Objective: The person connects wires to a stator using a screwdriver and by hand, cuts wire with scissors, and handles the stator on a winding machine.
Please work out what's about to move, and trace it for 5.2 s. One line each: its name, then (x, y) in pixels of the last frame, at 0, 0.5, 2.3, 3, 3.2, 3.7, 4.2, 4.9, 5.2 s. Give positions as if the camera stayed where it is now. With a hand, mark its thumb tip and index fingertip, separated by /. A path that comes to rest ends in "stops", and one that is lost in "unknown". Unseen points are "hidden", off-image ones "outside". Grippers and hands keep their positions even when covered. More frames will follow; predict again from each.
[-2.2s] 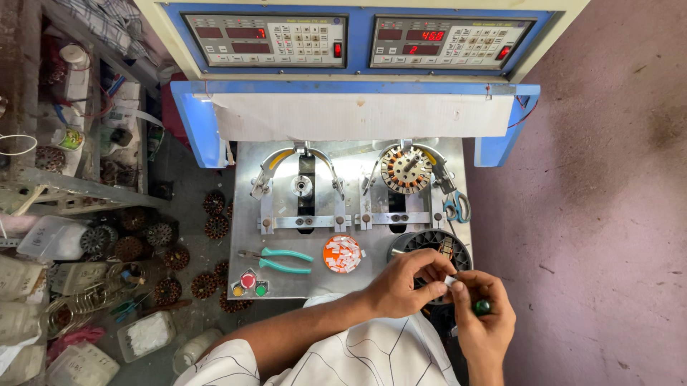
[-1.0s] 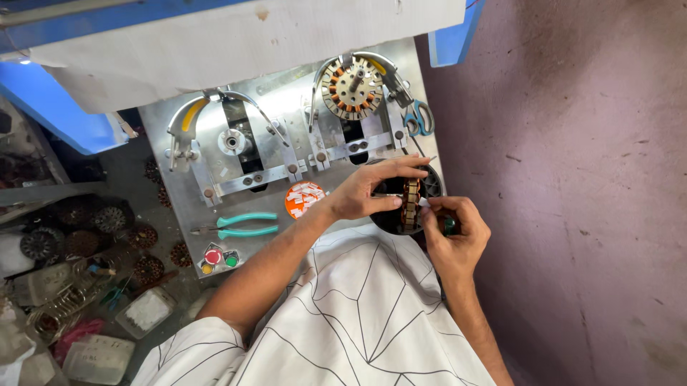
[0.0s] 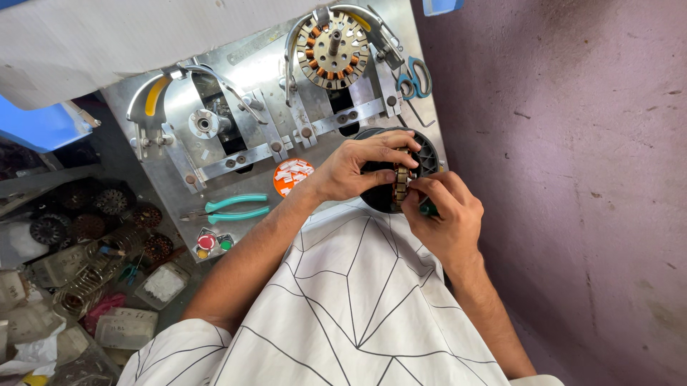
copper-wound dark stator with shaft: (400, 182) (400, 184) (398, 175) (398, 175) (398, 175) (412, 166) (436, 168) (339, 213) (336, 214)
green-handled screwdriver: (427, 209) (428, 200) (464, 144) (405, 185) (442, 185) (478, 177) (479, 183) (480, 250) (467, 253)
small metal guide block: hidden hidden hidden (344, 184) (415, 155) (469, 141) (472, 159) (411, 204) (401, 209)
left hand: (395, 181)/(413, 164) (396, 182)/(412, 164) outside (348, 206)/(277, 163) (361, 202)/(345, 135) (377, 174)/(371, 160) (423, 173)/(420, 155) (304, 177)/(334, 168) (309, 171)/(338, 168)
right hand: (413, 188)/(414, 182) (409, 189)/(410, 179) (435, 143)/(440, 135) (370, 185)/(355, 139) (438, 153)/(412, 130) (489, 132)/(464, 123) (490, 142)/(461, 137) (413, 213)/(431, 176) (406, 217)/(414, 185)

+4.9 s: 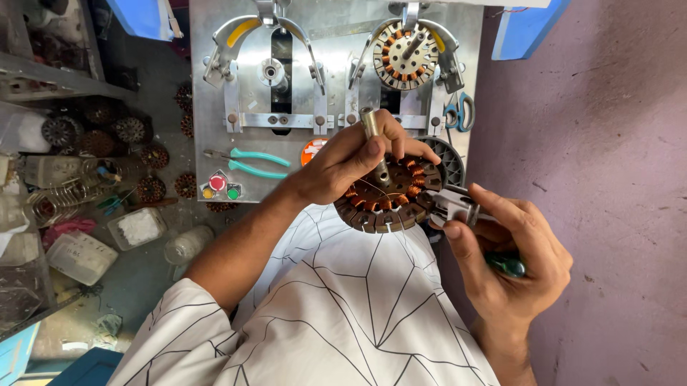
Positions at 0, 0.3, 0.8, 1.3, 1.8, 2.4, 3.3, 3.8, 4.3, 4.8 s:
copper-wound dark stator with shaft: (386, 193) (381, 194) (384, 210) (382, 205) (381, 204) (366, 180) (392, 180) (427, 181) (424, 182) (408, 165)
green-handled screwdriver: (505, 264) (491, 263) (484, 297) (473, 289) (468, 272) (448, 250) (459, 241) (554, 270) (548, 266) (616, 303)
small metal guide block: (452, 207) (440, 209) (437, 249) (427, 240) (419, 236) (412, 201) (431, 204) (544, 232) (529, 234) (610, 272)
left hand: (376, 146)/(395, 153) (380, 144)/(395, 154) (372, 246)/(371, 202) (371, 246)/(367, 198) (374, 251)/(365, 205) (386, 115)/(391, 144) (420, 121)/(414, 151) (440, 165)/(419, 161) (445, 194)/(441, 174) (438, 188)/(443, 150)
right hand: (451, 216)/(481, 188) (443, 218)/(463, 191) (436, 250)/(474, 235) (423, 244)/(461, 227) (411, 237)/(441, 218) (411, 209)/(432, 180) (416, 216)/(435, 181) (533, 241)/(561, 231) (509, 236)/(540, 218) (583, 269)/(612, 262)

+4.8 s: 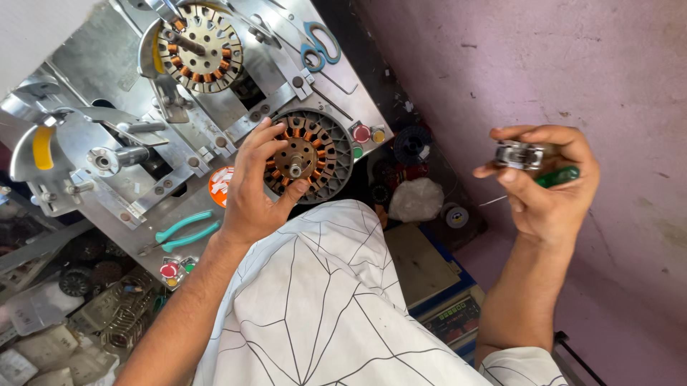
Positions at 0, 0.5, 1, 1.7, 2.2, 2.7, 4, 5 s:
copper-wound dark stator with shaft: (299, 157) (333, 147) (333, 147) (333, 147) (333, 147) (333, 147) (340, 147) (328, 153)
green-handled screwdriver: (555, 178) (404, 80) (376, 82) (392, 108) (388, 115) (390, 116) (373, 86) (448, 76)
small metal guide block: (518, 155) (376, 89) (356, 89) (348, 89) (348, 89) (348, 89) (359, 92) (388, 58)
copper-wound pale stator with shaft: (200, 48) (200, 48) (200, 48) (200, 48) (239, 45) (244, 43) stops
left hand: (311, 179)/(286, 142) (299, 162)/(274, 138) (301, 164)/(292, 154) (257, 148)/(248, 141) (272, 73)/(249, 56) (269, 69)/(245, 53) (345, 158)/(327, 149) (343, 149)/(325, 137)
right hand: (502, 160)/(528, 131) (378, 98)/(378, 78) (364, 97)/(361, 78) (389, 119)/(389, 111) (383, 125)/(387, 112) (388, 128)/(390, 119) (366, 98)/(363, 83) (392, 79)/(400, 52)

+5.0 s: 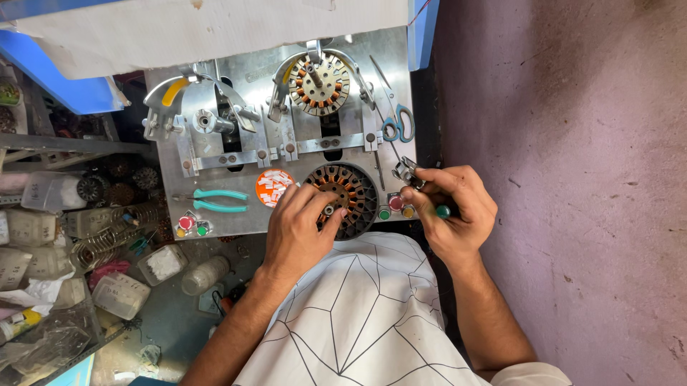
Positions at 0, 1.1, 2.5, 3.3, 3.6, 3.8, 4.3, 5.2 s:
copper-wound dark stator with shaft: (336, 197) (295, 181) stops
green-handled screwdriver: (442, 211) (434, 177) (362, 159) stops
small metal guide block: (408, 173) (370, 172) (351, 209) hidden hidden hidden hidden outside
unwound stator with white slot liners: hidden hidden hidden (408, 280) (376, 289) (374, 283) (376, 337) (326, 297)
left hand: (343, 212)/(334, 196) (353, 194)/(350, 155) (270, 245)/(251, 202) (331, 338)/(332, 331) (315, 358)/(311, 341) (305, 343)/(308, 319) (387, 318)/(412, 317) (243, 321)/(305, 294)
right hand: (405, 186)/(419, 173) (406, 170)/(415, 150) (370, 208)/(369, 197) (394, 304)/(398, 303) (364, 286)/(369, 287) (367, 288)/(370, 284) (414, 368)/(402, 356) outside

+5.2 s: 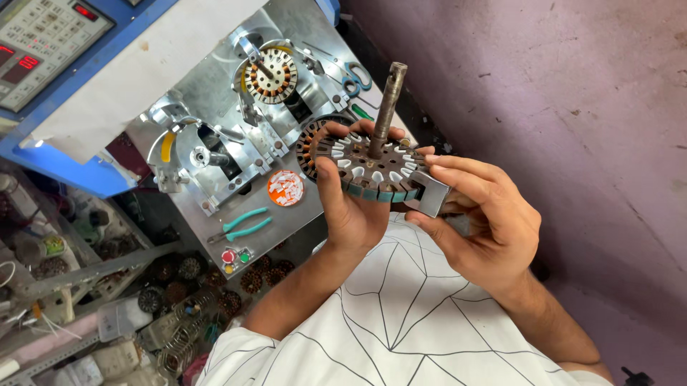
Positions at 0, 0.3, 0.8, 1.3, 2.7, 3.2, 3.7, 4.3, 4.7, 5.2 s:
small metal guide block: (426, 194) (418, 204) (403, 167) (404, 128) (394, 127) (392, 167) (263, 239) (218, 228) (230, 208) (230, 208)
unwound stator with white slot liners: (376, 166) (351, 167) (345, 155) (346, 121) (323, 143) (264, 228) (215, 317) (209, 357) (219, 279) (370, 216)
left hand: (317, 167)/(349, 140) (282, 179)/(317, 144) (312, 164)/(306, 131) (373, 112)/(325, 103) (313, 141)/(284, 132) (193, 257)/(214, 203) (152, 344)/(165, 302) (163, 385)/(166, 348) (171, 281)/(205, 251) (357, 193)/(360, 192)
right hand: (411, 214)/(439, 167) (397, 213)/(425, 176) (387, 187)/(397, 143) (393, 144)/(397, 113) (389, 147)/(386, 114) (379, 189)/(369, 157) (243, 268)/(224, 245) (219, 232)/(203, 233) (212, 285)/(203, 271) (379, 229)/(381, 217)

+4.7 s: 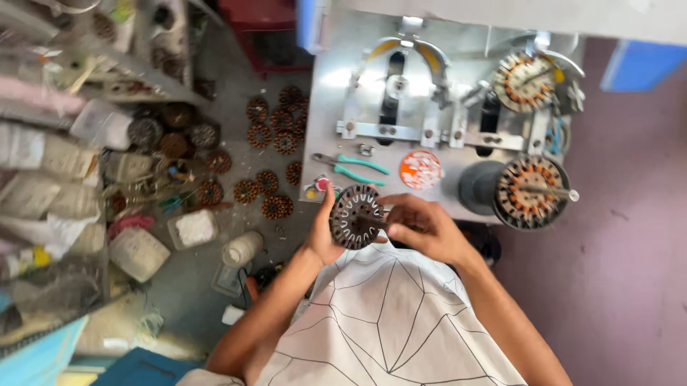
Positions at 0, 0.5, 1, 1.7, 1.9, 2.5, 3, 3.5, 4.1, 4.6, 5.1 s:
copper-wound dark stator with shaft: (531, 190) (531, 190) (531, 190) (531, 190) (531, 190) (511, 218) (511, 217) (525, 215) (519, 214) stops
green-handled screwdriver: (572, 182) (572, 182) (572, 182) (572, 182) (572, 182) (572, 182) (572, 182) (572, 182) (566, 186) (670, 213) (670, 236)
unwound stator with white slot liners: (357, 217) (481, 263) (482, 332) (479, 273) (479, 273) hidden hidden hidden hidden hidden hidden
copper-wound pale stator with shaft: (525, 81) (525, 81) (525, 81) (525, 81) (525, 81) (525, 81) (525, 81) (525, 81) (525, 81) (495, 116) (491, 119)
left hand: (323, 182)/(374, 185) (498, 240)/(484, 237) (432, 288)/(415, 279) (420, 265)/(422, 252) (476, 255)/(480, 238) (526, 212)/(518, 205) (490, 206)/(486, 206) (523, 214)/(537, 193) (533, 207)/(550, 179) (506, 148)/(509, 113) (516, 149)/(501, 125)
right hand: (390, 230)/(382, 208) (503, 286)/(509, 278) (488, 330)/(490, 332) (490, 268)/(494, 268) (509, 275)/(510, 270) (570, 247)/(584, 225) (524, 240)/(550, 201) (575, 203)/(581, 193) (555, 195)/(572, 174) (648, 207)/(686, 197) (651, 227)/(684, 220)

